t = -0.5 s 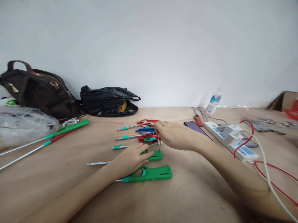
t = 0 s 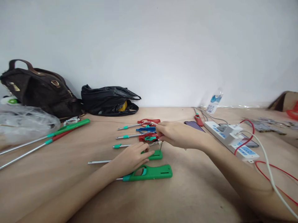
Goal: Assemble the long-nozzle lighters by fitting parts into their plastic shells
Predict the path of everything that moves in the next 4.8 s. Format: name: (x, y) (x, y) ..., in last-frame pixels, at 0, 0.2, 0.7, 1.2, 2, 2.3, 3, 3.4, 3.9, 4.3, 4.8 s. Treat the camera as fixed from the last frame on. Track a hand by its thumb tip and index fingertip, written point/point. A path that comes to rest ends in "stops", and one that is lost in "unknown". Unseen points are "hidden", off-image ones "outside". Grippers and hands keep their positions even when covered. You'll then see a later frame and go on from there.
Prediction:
right hand: (160, 136)/(161, 137) (156, 134)/(163, 134) (157, 139)/(162, 135) (162, 136)/(162, 136) (159, 134)/(159, 136) (160, 137)/(160, 133) (159, 134)/(166, 135) (161, 132)/(167, 136) (163, 134)/(163, 137) (159, 140)/(167, 138) (163, 139)/(161, 139)

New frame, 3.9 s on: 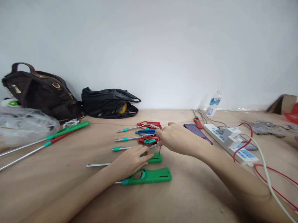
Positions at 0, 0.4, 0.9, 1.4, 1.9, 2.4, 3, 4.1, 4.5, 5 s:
small screwdriver with purple-red handle: (160, 147) (161, 147) (161, 145) (167, 133) (173, 123) hidden hidden (174, 135) stops
green long-nozzle lighter: (148, 159) (148, 158) (148, 157) (148, 158) (147, 159) (147, 157) (141, 159) (145, 155) (146, 162) (146, 162)
green long-nozzle lighter: (142, 177) (142, 177) (142, 177) (142, 177) (142, 177) (142, 177) (142, 177) (138, 166) (141, 175) (140, 175)
left hand: (146, 161)/(152, 158) (147, 159)/(153, 157) (147, 160)/(153, 157) (147, 159)/(154, 157) (146, 160)/(153, 158) (146, 160)/(153, 157) (144, 165)/(147, 155) (148, 175)/(153, 150) (150, 191)/(158, 159) (149, 191)/(158, 158)
right hand: (162, 137)/(162, 140) (158, 143)/(166, 141) (162, 142)/(160, 142) (156, 144)/(159, 144) (176, 120)/(177, 121) (171, 135)/(169, 135) (164, 146)/(163, 147) (163, 145)/(162, 146) (164, 141)/(162, 140) (163, 136)/(162, 138)

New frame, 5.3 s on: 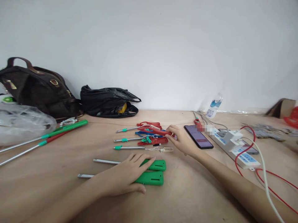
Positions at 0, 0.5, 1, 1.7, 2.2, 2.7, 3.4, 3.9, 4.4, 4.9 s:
green long-nozzle lighter: (147, 164) (148, 168) (143, 168) stops
green long-nozzle lighter: (141, 178) (142, 183) (137, 183) stops
red lighter shell half: (157, 131) (153, 152) (152, 155) stops
metal nozzle with wired igniter assembly: (139, 147) (139, 147) (139, 147) (138, 148) (138, 144) (136, 141) (138, 146) (136, 150) stops
left hand: (149, 196)/(158, 160) (152, 206)/(159, 165) (135, 146)/(140, 148) (130, 147)/(129, 152) (130, 142)/(136, 144) (128, 139)/(133, 142) (132, 146)/(129, 152) (130, 150)/(125, 159) (134, 151)/(129, 156) (133, 150)/(129, 156)
right hand: (167, 135)/(166, 137) (164, 159)/(165, 155) (170, 150)/(168, 150) (165, 149)/(162, 151) (159, 153)/(159, 153) (165, 138)/(164, 143) (161, 143)/(162, 152) (162, 143)/(161, 147) (161, 152)/(160, 153) (160, 153)/(158, 153)

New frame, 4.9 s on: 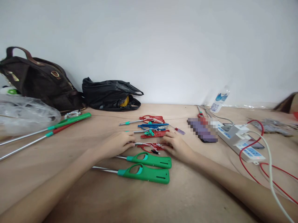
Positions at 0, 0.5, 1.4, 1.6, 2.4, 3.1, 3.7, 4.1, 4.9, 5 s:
metal nozzle with wired igniter assembly: (139, 144) (139, 145) (139, 145) (139, 146) (142, 146) stops
left hand: (135, 143)/(131, 148) (134, 144)/(133, 148) (133, 145)/(135, 148) (134, 144)/(136, 147) (135, 148)/(137, 152) (145, 145)/(150, 144) (145, 146)/(153, 147) (146, 146)/(148, 151) stops
right hand: (163, 145)/(161, 146) (162, 145)/(156, 145) (163, 146)/(158, 146) (162, 146)/(158, 147) (163, 146)/(160, 148) (156, 146)/(155, 148) (155, 145)/(154, 147) (156, 145)/(155, 147) (158, 145)/(156, 147) (159, 146)/(155, 147)

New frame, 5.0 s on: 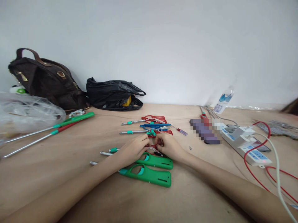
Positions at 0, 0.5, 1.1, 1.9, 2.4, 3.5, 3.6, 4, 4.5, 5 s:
metal nozzle with wired igniter assembly: (146, 147) (146, 146) (147, 146) (142, 146) (141, 146) (145, 146) (145, 146) (116, 147) (116, 147) (120, 147)
green and teal trigger piece: (151, 133) (151, 133) (151, 133) (152, 132) (150, 134) (153, 140) stops
left hand: (147, 147)/(148, 150) (148, 146)/(148, 150) (147, 146)/(148, 150) (150, 135)/(151, 133) (148, 134)/(150, 133) (148, 142)/(153, 144) (148, 144)/(153, 146) (150, 145)/(154, 147) stops
right hand: (161, 146)/(157, 147) (160, 144)/(158, 144) (162, 156)/(162, 156) (163, 147)/(163, 149) (162, 148)/(161, 149) (162, 147)/(164, 150) stops

